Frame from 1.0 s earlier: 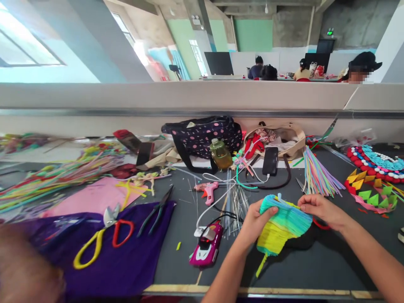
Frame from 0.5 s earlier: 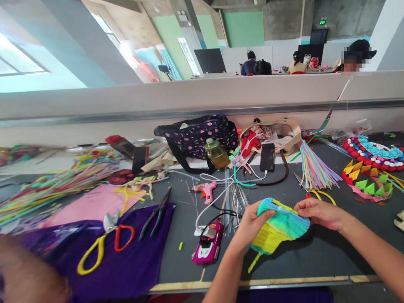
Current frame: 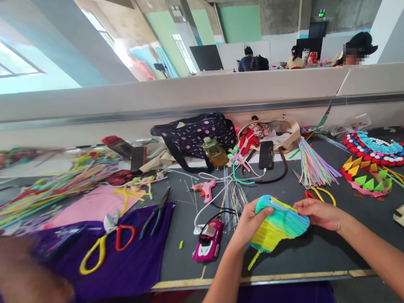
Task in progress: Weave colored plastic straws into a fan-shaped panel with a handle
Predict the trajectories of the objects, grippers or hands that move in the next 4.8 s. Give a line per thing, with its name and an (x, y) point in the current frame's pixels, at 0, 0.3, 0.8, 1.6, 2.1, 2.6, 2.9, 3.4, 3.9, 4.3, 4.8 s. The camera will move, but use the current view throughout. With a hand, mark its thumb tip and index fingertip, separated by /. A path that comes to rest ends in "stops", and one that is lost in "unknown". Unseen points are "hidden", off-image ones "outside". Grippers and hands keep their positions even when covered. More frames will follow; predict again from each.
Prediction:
yellow, green and blue woven fan panel: (278, 224) (277, 223) (276, 223) (271, 223) (271, 224) (273, 225) (274, 226) (274, 226) (267, 221) (269, 231) (270, 237)
left hand: (274, 209)/(275, 204) (271, 208)/(268, 210) (269, 207)/(268, 208) (266, 208)/(265, 209) (267, 212)/(267, 212) (269, 215)/(270, 217) (267, 216)/(269, 217) (269, 216)/(270, 215) (259, 205)/(261, 205) (261, 206)/(266, 208) (265, 214)/(269, 213)
right hand: (296, 213)/(297, 216) (296, 209)/(298, 215) (293, 208)/(296, 214) (291, 206)/(293, 211) (293, 208)/(289, 207) (293, 209)/(291, 210) (291, 212)/(293, 214) (291, 213)/(292, 213) (293, 187)/(292, 186) (270, 198)/(268, 195) (257, 207)/(260, 206)

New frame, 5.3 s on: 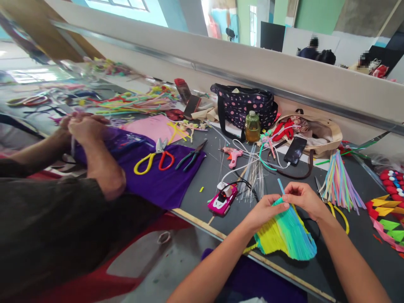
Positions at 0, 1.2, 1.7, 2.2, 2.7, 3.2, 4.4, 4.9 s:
yellow, green and blue woven fan panel: (285, 231) (284, 240) (285, 241) (286, 237) (282, 236) (281, 231) (282, 227) (279, 224)
left hand: (290, 207)/(290, 209) (294, 209)/(287, 211) (294, 211)/(289, 211) (293, 206)/(286, 210) (290, 205)/(285, 210) (287, 205)/(281, 207) (288, 202)/(287, 201) (287, 197)/(284, 201)
right hand: (281, 197)/(286, 198) (287, 193)/(291, 199) (286, 193)/(291, 200) (285, 194)/(289, 199) (290, 196)/(283, 192) (286, 201)/(285, 203) (289, 208)/(290, 196) (293, 210)/(294, 216)

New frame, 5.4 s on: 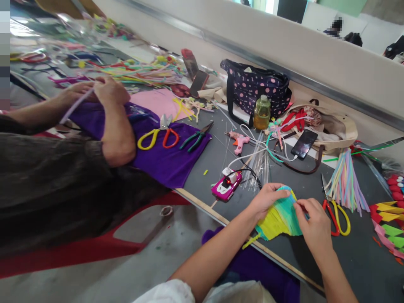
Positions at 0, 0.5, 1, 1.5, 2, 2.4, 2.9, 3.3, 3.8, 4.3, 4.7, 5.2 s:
yellow, green and blue woven fan panel: (280, 215) (280, 214) (283, 216) (286, 217) (283, 223) (282, 234) (282, 238) (281, 236) (284, 236) (285, 224) stops
left hand: (294, 194)/(291, 194) (294, 195)/(292, 196) (296, 200)/(293, 200) (295, 199)/(295, 196) (296, 200)/(294, 198) (301, 210)/(298, 209) (298, 211)/(296, 209) (293, 200)/(289, 202) (290, 196)/(288, 197) (290, 192)/(286, 194) (295, 203)/(291, 198) (294, 202)/(291, 194)
right hand: (297, 205)/(296, 207) (298, 202)/(295, 203) (297, 203)/(300, 209) (300, 204)/(301, 211) (302, 205)/(296, 202) (303, 202)/(301, 206) (297, 194)/(298, 201) (300, 192)/(298, 196) (297, 198)/(294, 203) (296, 201)/(291, 207) (293, 204)/(295, 213) (293, 205)/(293, 210)

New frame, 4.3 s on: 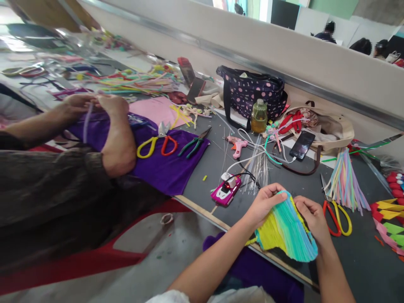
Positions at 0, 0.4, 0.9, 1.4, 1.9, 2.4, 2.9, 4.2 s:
left hand: (289, 195)/(285, 197) (295, 205)/(290, 200) (294, 204)/(291, 196) (295, 203)/(292, 200) (295, 205)/(293, 199) (293, 207)/(294, 200) (295, 205)/(294, 199) (296, 207)/(296, 203)
right hand: (295, 203)/(291, 209) (292, 206)/(295, 215) (293, 207)/(293, 212) (295, 210)/(295, 201) (295, 211)/(295, 204) (298, 213)/(295, 208) (300, 216)/(290, 212) (298, 200)/(299, 201)

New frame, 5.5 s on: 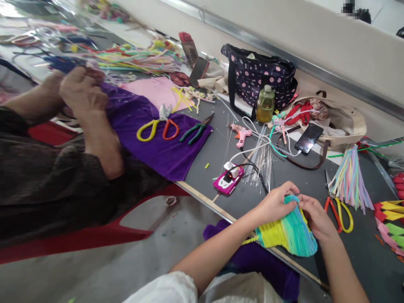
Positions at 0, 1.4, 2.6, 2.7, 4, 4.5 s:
right hand: (297, 203)/(299, 208) (298, 207)/(295, 206) (302, 195)/(301, 200) (304, 196)/(303, 198) (298, 204)/(294, 205) (295, 206)/(295, 206)

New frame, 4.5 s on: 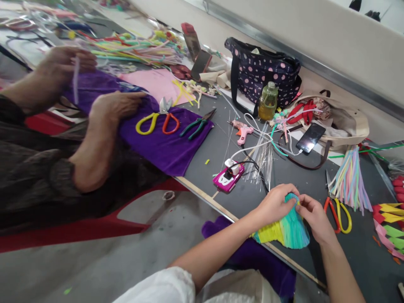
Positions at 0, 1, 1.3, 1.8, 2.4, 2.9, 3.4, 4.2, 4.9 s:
yellow, green and blue woven fan panel: (285, 225) (284, 222) (281, 221) (280, 222) (283, 226) (284, 228) (290, 201) (320, 178) (324, 168)
left hand: (293, 200)/(299, 199) (292, 201)/(299, 198) (289, 200)/(298, 197) (289, 201)/(297, 196) (291, 204)/(300, 200) (291, 203)/(299, 200) (293, 178)/(293, 172) (316, 152)/(316, 152) (320, 144)/(323, 149)
right hand: (295, 205)/(295, 206) (296, 203)/(296, 205) (296, 203)/(297, 207) (298, 204)/(297, 205) (300, 205)/(299, 210) (298, 202)/(299, 209) (326, 187)/(318, 184) (316, 194)/(310, 187) (349, 163)/(342, 161)

